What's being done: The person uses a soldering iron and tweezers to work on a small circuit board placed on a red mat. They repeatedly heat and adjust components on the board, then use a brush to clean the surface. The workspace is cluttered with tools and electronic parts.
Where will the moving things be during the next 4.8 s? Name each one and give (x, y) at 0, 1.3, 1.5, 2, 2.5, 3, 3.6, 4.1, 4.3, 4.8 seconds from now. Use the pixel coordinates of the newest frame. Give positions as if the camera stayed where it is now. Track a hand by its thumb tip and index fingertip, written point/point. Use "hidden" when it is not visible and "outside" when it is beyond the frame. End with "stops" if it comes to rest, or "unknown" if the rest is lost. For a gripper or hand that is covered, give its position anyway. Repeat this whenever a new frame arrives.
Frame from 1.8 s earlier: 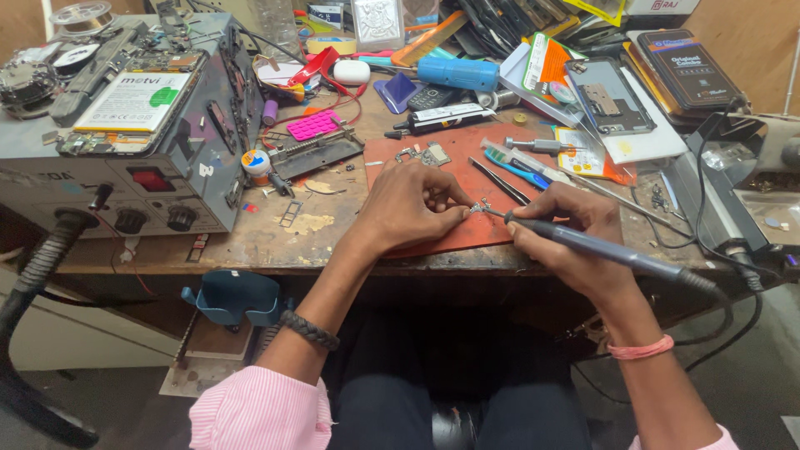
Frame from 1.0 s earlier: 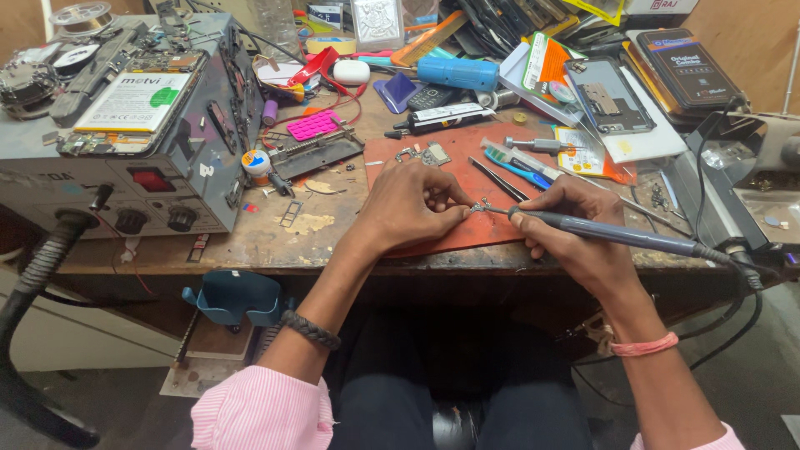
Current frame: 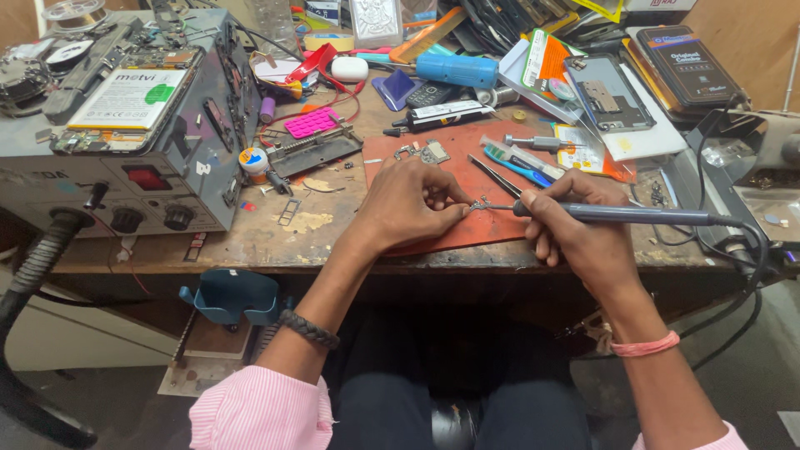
blue-grey soldering iron: (605, 214) (603, 223) (604, 224) (605, 226) (606, 226) (606, 222) (639, 217) stops
right hand: (528, 195)/(531, 208) (520, 205)/(532, 214) (520, 202)/(532, 212) (519, 205)/(534, 214) (523, 205)/(533, 214) (523, 206)/(534, 216) (554, 187)/(560, 196) (557, 191)/(563, 198) stops

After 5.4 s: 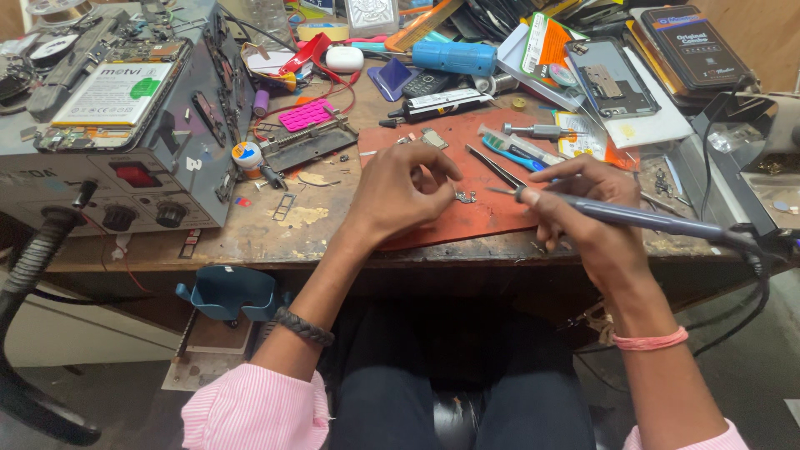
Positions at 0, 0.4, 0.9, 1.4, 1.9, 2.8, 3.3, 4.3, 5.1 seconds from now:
blue-grey soldering iron: (618, 215) (618, 212) (600, 220) (595, 221) stops
left hand: (447, 186)/(449, 180) (462, 201)/(451, 189) stops
right hand: (530, 194)/(532, 186) (535, 186)/(532, 179) (520, 205)/(522, 197) (515, 212)/(514, 201) stops

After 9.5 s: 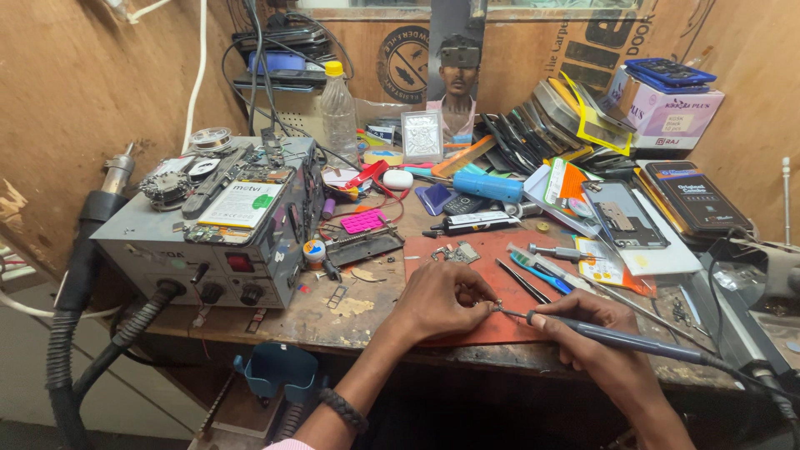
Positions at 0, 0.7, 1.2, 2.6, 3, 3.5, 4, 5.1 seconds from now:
tiny circuit board: (496, 305) (495, 305) (495, 305) (495, 307) (489, 286) (425, 244) hidden hidden
left hand: (489, 306)/(488, 300) (487, 305)/(489, 299) (487, 305)/(489, 298) (486, 306)/(489, 299) (484, 283)/(491, 277) (414, 244)/(416, 236) (416, 248)/(408, 241) (272, 124)/(240, 122)

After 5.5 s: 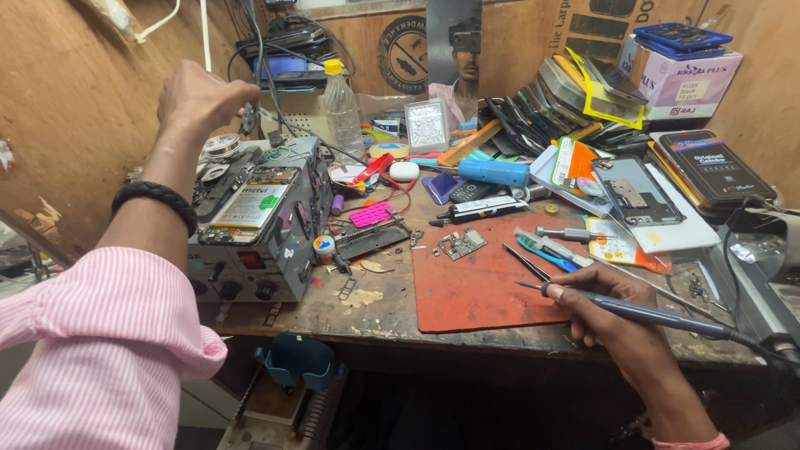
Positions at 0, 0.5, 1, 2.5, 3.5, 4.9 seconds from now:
blue-grey soldering iron: (634, 311) (634, 309) (634, 311) (660, 316) (661, 318) (653, 317)
long dark circuit board: (251, 119) (275, 140) (265, 146) (484, 283) (475, 272) hidden
left hand: (251, 99)/(232, 108) (280, 129)/(266, 123) (264, 132)/(256, 121) (473, 257)/(491, 270) (473, 281)/(475, 276) (407, 212)/(423, 210)
right hand: (557, 291)/(556, 287) (557, 290)/(556, 286) (556, 292)/(555, 287) (587, 281)/(580, 273) (583, 283)/(577, 277) (576, 287)/(573, 274)

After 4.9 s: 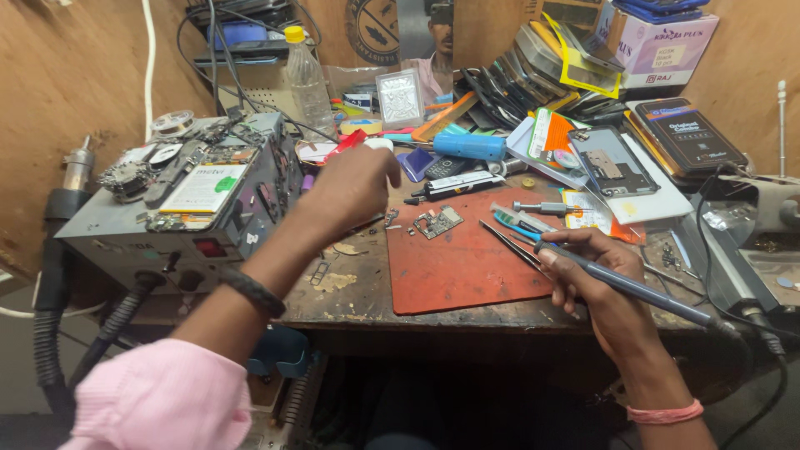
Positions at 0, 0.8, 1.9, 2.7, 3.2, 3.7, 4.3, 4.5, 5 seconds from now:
blue-grey soldering iron: (621, 283) (625, 285) (599, 281) (606, 278) (612, 276) (597, 280) (592, 279) (594, 280) hidden
squarish circuit board with silver shield: (439, 222) (444, 212) (466, 272) (467, 272) (466, 272) (462, 267) (463, 267) stops
left hand: (374, 187)/(390, 184) (441, 223)/(424, 208) (462, 278)/(465, 246) (464, 278)/(465, 247) (462, 278)/(463, 249) stops
right hand: (546, 256)/(543, 243) (550, 258)/(547, 244) (529, 275)/(526, 268) (533, 269)/(534, 271) (537, 262)/(537, 259) (525, 281)/(523, 269) (519, 281)/(517, 271) (523, 280)/(521, 270) (778, 237)/(783, 229)

